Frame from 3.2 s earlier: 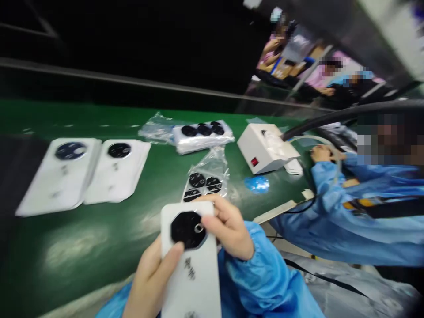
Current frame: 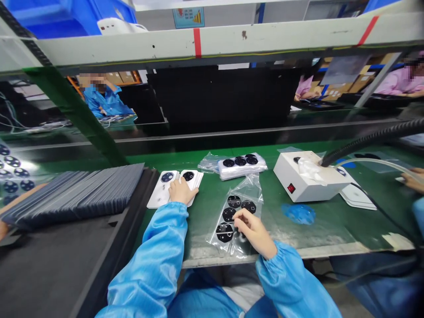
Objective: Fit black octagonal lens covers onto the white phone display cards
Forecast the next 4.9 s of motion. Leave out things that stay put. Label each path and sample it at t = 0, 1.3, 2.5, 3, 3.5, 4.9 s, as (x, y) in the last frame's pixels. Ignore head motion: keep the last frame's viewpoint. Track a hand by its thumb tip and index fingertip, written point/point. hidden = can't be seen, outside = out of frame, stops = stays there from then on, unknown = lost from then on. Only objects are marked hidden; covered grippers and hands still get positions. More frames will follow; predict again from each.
white phone display card: (163, 189) (237, 256) (250, 271) (257, 270) (250, 278) (411, 303)
blue protective film: (167, 177) (240, 223) (255, 240) (262, 248) (256, 247) hidden
left hand: (193, 186)/(187, 180) (243, 239)/(224, 203) (250, 248)/(240, 215) (255, 260)/(250, 223) (253, 257)/(245, 220) (409, 267)/(388, 239)
right hand: (234, 220)/(234, 223) (252, 212)/(254, 203) (259, 258)/(251, 231) (273, 233)/(272, 236) (267, 233)/(264, 240) unknown

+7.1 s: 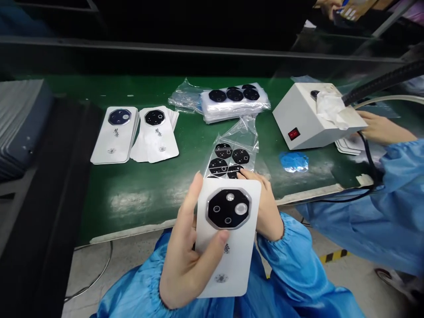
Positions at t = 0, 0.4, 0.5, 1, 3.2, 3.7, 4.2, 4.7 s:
white phone display card: (226, 238) (225, 233) (226, 234) (229, 243) hidden hidden (195, 207) (213, 223)
right hand: (237, 196)/(236, 175) (239, 199)/(239, 176) (240, 200)/(241, 176) (247, 204)/(246, 177) unknown

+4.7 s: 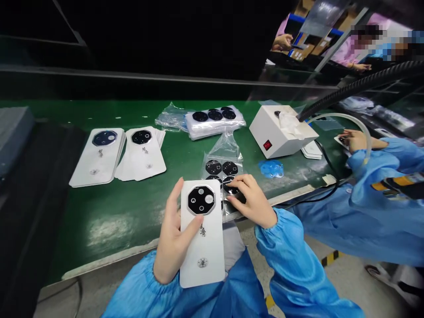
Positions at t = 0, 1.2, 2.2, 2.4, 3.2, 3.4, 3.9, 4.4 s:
white phone display card: (202, 232) (205, 241) (199, 243) (198, 242) (198, 244) (200, 240) (204, 241) (204, 243)
left hand: (205, 208)/(179, 180) (205, 234)/(180, 196) (203, 235)/(173, 196) (201, 234)/(172, 194) (201, 230)/(175, 191) (205, 231)/(177, 190) (208, 239)/(181, 196) (207, 239)/(182, 195)
right hand: (230, 194)/(228, 185) (220, 210)/(215, 199) (218, 209)/(214, 195) (220, 210)/(217, 200) (219, 209)/(216, 196) (235, 216)/(226, 211) (223, 240)/(211, 237) (221, 239)/(211, 240)

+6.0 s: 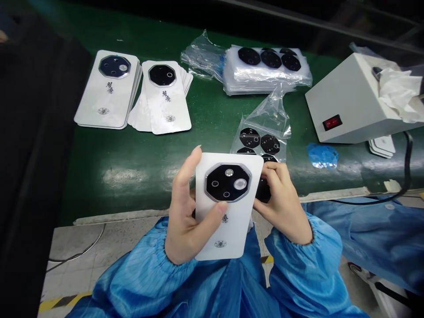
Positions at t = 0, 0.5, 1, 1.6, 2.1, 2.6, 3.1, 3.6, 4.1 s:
white phone display card: (225, 208) (223, 208) (216, 209) (210, 217) (242, 238) (240, 240) (240, 238) (242, 237) hidden
black octagonal lens cover: (262, 190) (262, 191) (260, 190) (262, 195) (251, 206) stops
left hand: (226, 200)/(197, 148) (226, 203)/(197, 151) (220, 197)/(190, 147) (218, 195)/(189, 145) (241, 221)/(231, 170) (237, 210)/(232, 170) (235, 207)/(233, 170) (233, 206)/(234, 171) unknown
right hand: (244, 192)/(252, 173) (244, 191)/(250, 173) (245, 191)/(250, 175) (257, 208)/(267, 178) (249, 220)/(263, 191) (250, 222)/(261, 191) (249, 220)/(260, 193) (247, 222)/(261, 191) (249, 226)/(260, 192)

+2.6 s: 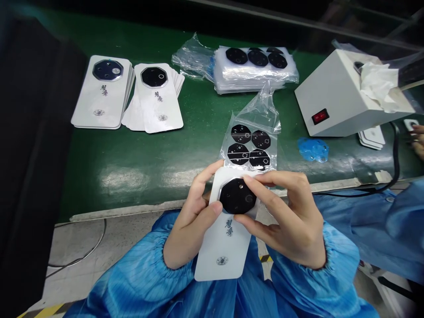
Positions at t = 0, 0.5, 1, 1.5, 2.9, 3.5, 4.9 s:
right hand: (238, 211)/(245, 180) (237, 209)/(245, 182) (235, 210)/(246, 181) (237, 214)/(245, 182) (239, 214)/(250, 184) (240, 216)/(252, 186) unknown

